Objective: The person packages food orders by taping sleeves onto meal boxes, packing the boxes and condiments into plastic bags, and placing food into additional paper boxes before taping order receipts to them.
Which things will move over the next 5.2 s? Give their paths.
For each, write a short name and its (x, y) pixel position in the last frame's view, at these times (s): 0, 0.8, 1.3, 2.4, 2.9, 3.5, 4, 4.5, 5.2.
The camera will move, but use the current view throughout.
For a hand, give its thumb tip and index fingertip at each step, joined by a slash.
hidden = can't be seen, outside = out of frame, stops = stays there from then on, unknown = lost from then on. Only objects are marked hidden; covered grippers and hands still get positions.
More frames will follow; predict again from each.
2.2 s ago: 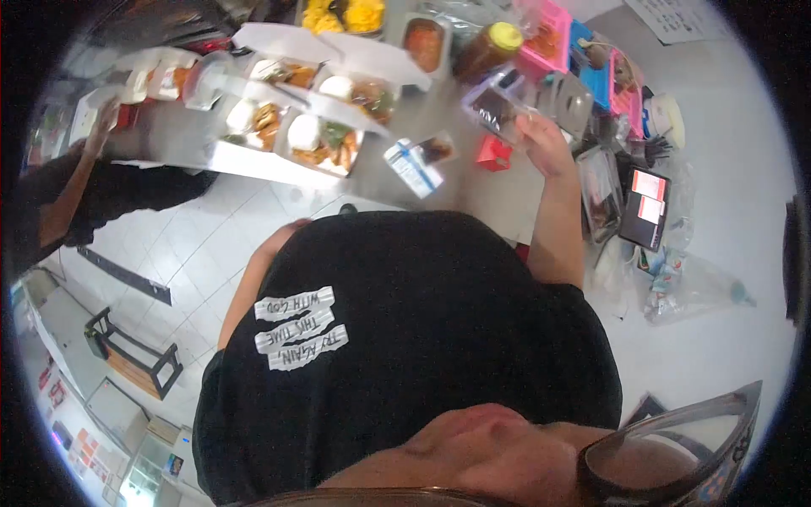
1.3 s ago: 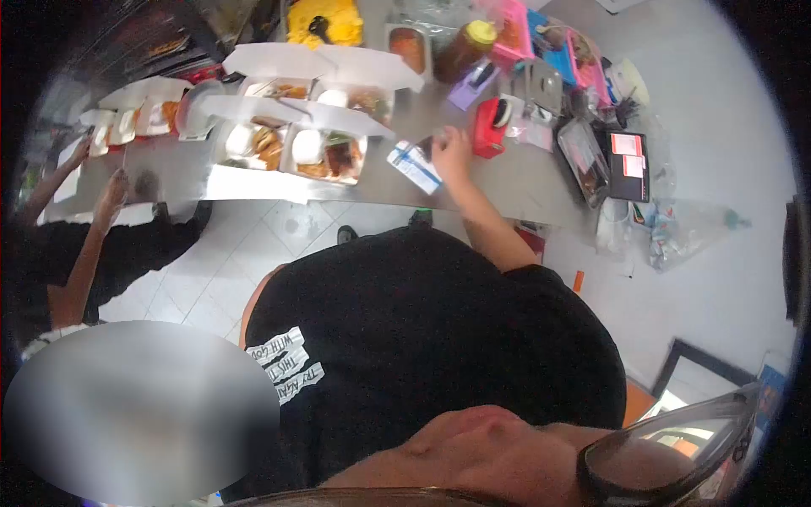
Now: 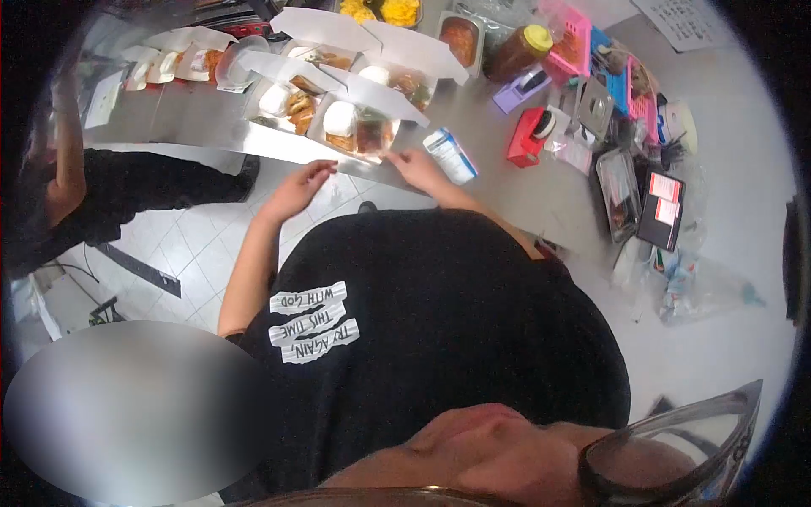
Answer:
orange Mang Katsu meal box: (357, 129) (357, 129) (384, 138) (402, 154) (408, 159) (419, 152) (425, 153) (427, 149) (517, 187)
white order receipt: (449, 156) (486, 134) (489, 146) stops
blue pen: (459, 153) (492, 134) (500, 145) stops
left hand: (327, 175)/(333, 166) (316, 180)/(326, 170) (359, 121)/(367, 99) (376, 137)/(363, 150) (397, 186)/(413, 143) (409, 183)/(419, 149) (418, 182)/(424, 149) (426, 179)/(435, 156) (428, 156)/(430, 138)
right hand: (392, 154)/(401, 166) (476, 149)/(483, 135) (413, 160)/(421, 164) (442, 146)/(447, 161) (425, 181)/(424, 151) (535, 155)/(541, 156) (532, 170)/(529, 168) (430, 176)/(430, 182) (509, 210)/(542, 183)

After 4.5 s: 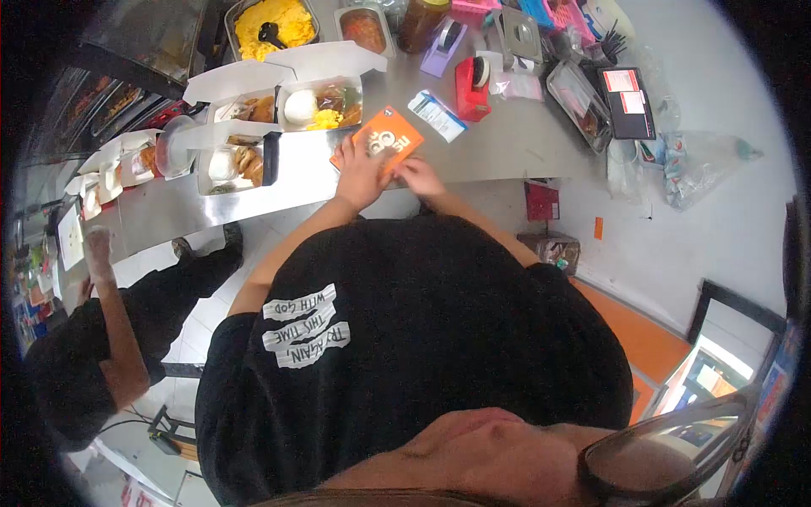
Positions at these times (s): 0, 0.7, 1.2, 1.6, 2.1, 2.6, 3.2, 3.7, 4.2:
orange Mang Katsu meal box: (380, 144) (483, 141) (537, 125) (537, 139) stops
orange Mang Katsu meal box: (321, 105) (321, 105) (377, 130) (371, 135) (372, 144) (375, 142) (369, 135) (370, 134) (369, 141)
clear packet of dark sauce: (338, 98) (338, 98) (390, 126) hidden hidden hidden hidden hidden hidden
left hand: (390, 174)/(389, 149) (382, 152)/(377, 134) (361, 100)/(354, 84) (341, 125)/(333, 135) (341, 138)/(329, 155) (370, 170)/(372, 133) (375, 165)/(356, 134) (375, 165)/(355, 135) (364, 178)/(375, 156)
right hand: (394, 169)/(397, 174) (481, 167)/(501, 128) (534, 122)/(547, 114) (398, 129)/(406, 133) (402, 136)/(412, 138) (397, 164)/(379, 142) (482, 98)/(477, 102) (476, 129)/(468, 129) (385, 166)/(393, 159)

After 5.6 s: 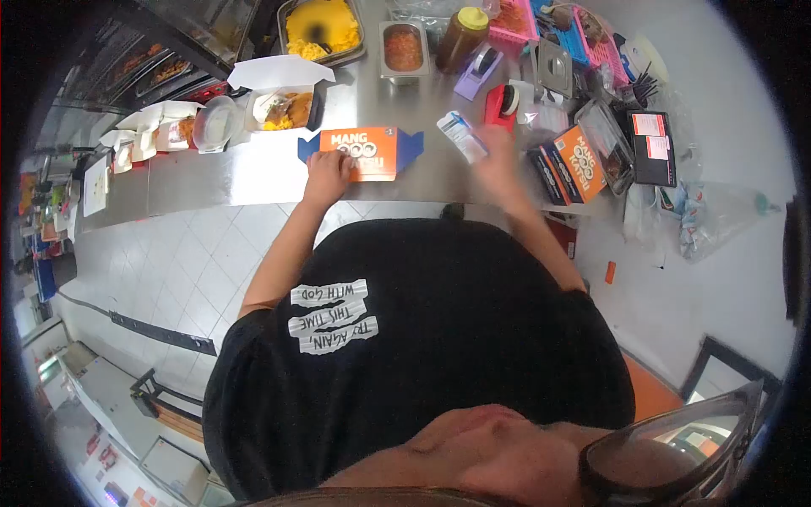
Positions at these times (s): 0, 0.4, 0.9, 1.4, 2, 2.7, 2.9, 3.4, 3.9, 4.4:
orange Mang Katsu meal box: (359, 155) (362, 149) (368, 156) (373, 156) (387, 147) (394, 139) (396, 140) (457, 153) (591, 149) (593, 157)
orange Mang Katsu meal box: (284, 109) (284, 109) (284, 109) (284, 109) (284, 109) (284, 109) (284, 109) (288, 109) (376, 118) (361, 128)
left hand: (349, 158)/(342, 159) (335, 146)/(329, 158) (351, 161)/(337, 137) (365, 182)/(370, 147) (392, 173)/(376, 141) (398, 168)/(386, 138) (392, 175)/(397, 151) (333, 126)/(323, 112) (372, 98)/(366, 82) (358, 144)/(361, 139)
right hand: (473, 146)/(482, 133) (387, 141)/(389, 148) (387, 157)/(395, 135) (394, 175)/(379, 155) (509, 125)/(502, 128) (405, 164)/(404, 170) (405, 168)/(412, 163) (467, 186)/(468, 139) (582, 172)/(605, 144) (432, 132)/(440, 113)

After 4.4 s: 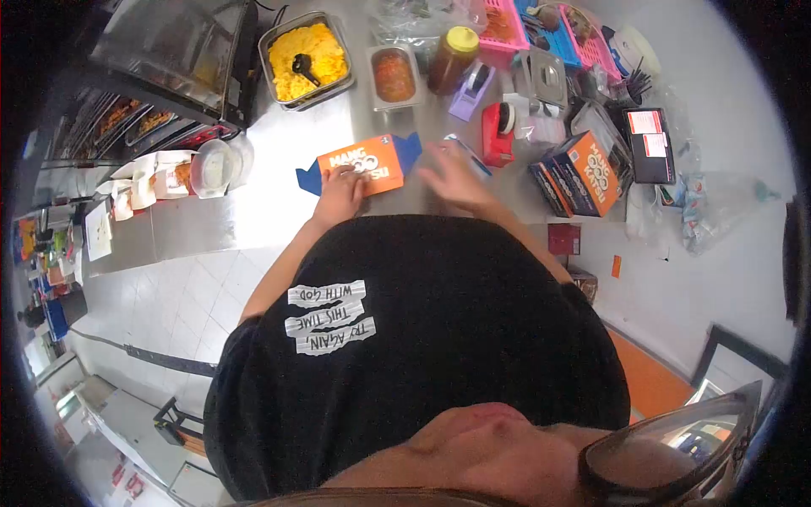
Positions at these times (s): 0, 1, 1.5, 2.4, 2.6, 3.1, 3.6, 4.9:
orange Mang Katsu meal box: (361, 167) (348, 180) (344, 179) (363, 162) (366, 158) (372, 161) stops
white order receipt: (468, 155) (468, 155) (468, 155) (468, 155) (468, 155) (468, 155) (468, 155) (371, 167)
left hand: (360, 184)/(362, 178) (326, 178)/(320, 161) (342, 203)/(351, 169) (361, 192)/(354, 160) (368, 188)/(358, 158) (375, 191)/(382, 172) (428, 173)/(432, 150) (353, 159)/(357, 148)
right hand: (433, 168)/(439, 146) (373, 178)/(384, 156) (368, 197)/(352, 180) (509, 168)/(505, 167) (494, 172)/(487, 171) (392, 184)/(397, 188) (505, 143)/(502, 145) (503, 170)/(509, 172)

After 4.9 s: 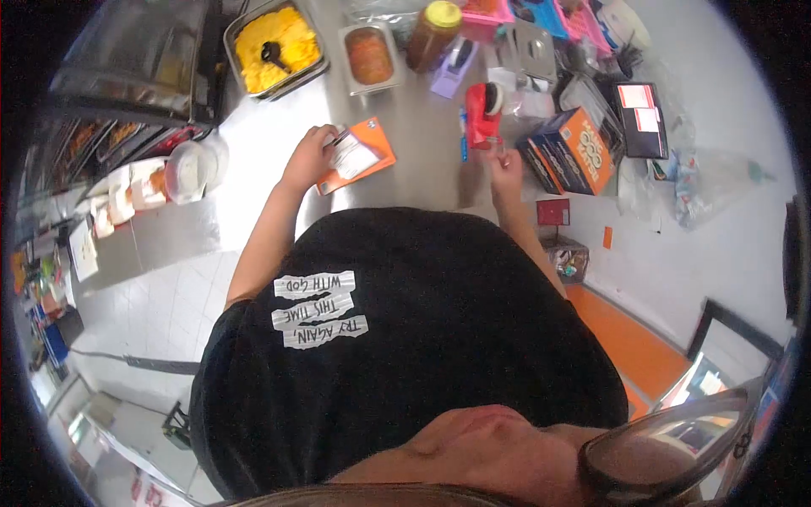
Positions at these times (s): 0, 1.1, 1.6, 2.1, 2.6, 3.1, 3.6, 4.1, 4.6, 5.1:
orange Mang Katsu meal box: (585, 150) (585, 150) (585, 150) (575, 146) (580, 133) (589, 137) stops
orange Mang Katsu meal box: (356, 155) (320, 170) (346, 163) (424, 166) (445, 175) (453, 178) (456, 156) (461, 155) stops
white order receipt: (351, 156) (348, 170) (341, 167) (394, 168) (412, 179) (417, 182) (424, 162) (427, 161) (428, 161) (434, 157)
left hand: (332, 149)/(335, 137) (341, 182)/(322, 148) (317, 164)/(304, 149) (374, 156)/(368, 148) (401, 172)/(384, 158) (398, 172)/(397, 186) (406, 162)/(408, 177) (413, 161)/(413, 176) (415, 160)/(414, 174) (423, 152)/(420, 167)
right hand: (491, 150)/(497, 152) (335, 184)/(343, 170) (492, 191)/(499, 189) (554, 183)/(575, 175) (555, 178)/(566, 173) (584, 217)/(582, 218) (640, 208)/(636, 202) (622, 198)/(619, 199) (630, 199)/(628, 199) (643, 195)/(640, 191)

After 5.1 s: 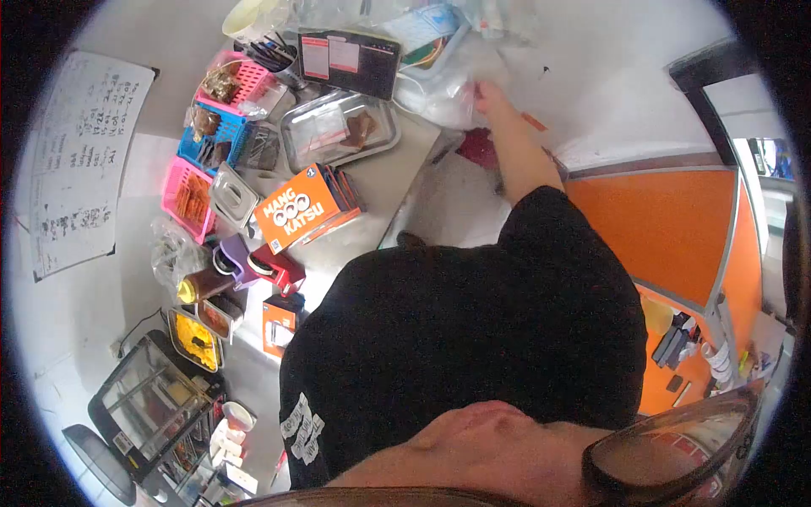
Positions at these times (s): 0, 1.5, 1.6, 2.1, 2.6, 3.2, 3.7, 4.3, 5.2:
translucent plastic bag: (456, 89) (475, 101) (514, 111) (430, 352) (479, 415) (588, 377) (597, 366) (585, 356) (582, 358)
left hand: (274, 338)/(291, 333) (276, 347)/(285, 344) (266, 351)/(264, 357) (355, 337)/(347, 312) (479, 425)/(491, 409) (541, 364)/(538, 361) (570, 381)/(560, 381) (553, 374)/(543, 374) (550, 381)/(546, 375)
right hand: (470, 76)/(464, 76) (488, 83)/(489, 80) (515, 73)/(508, 71) (495, 318)/(467, 321) (514, 395)/(510, 395) (614, 388)/(612, 387) (672, 344)/(675, 335) (679, 350)/(683, 343) (689, 345)/(690, 343)

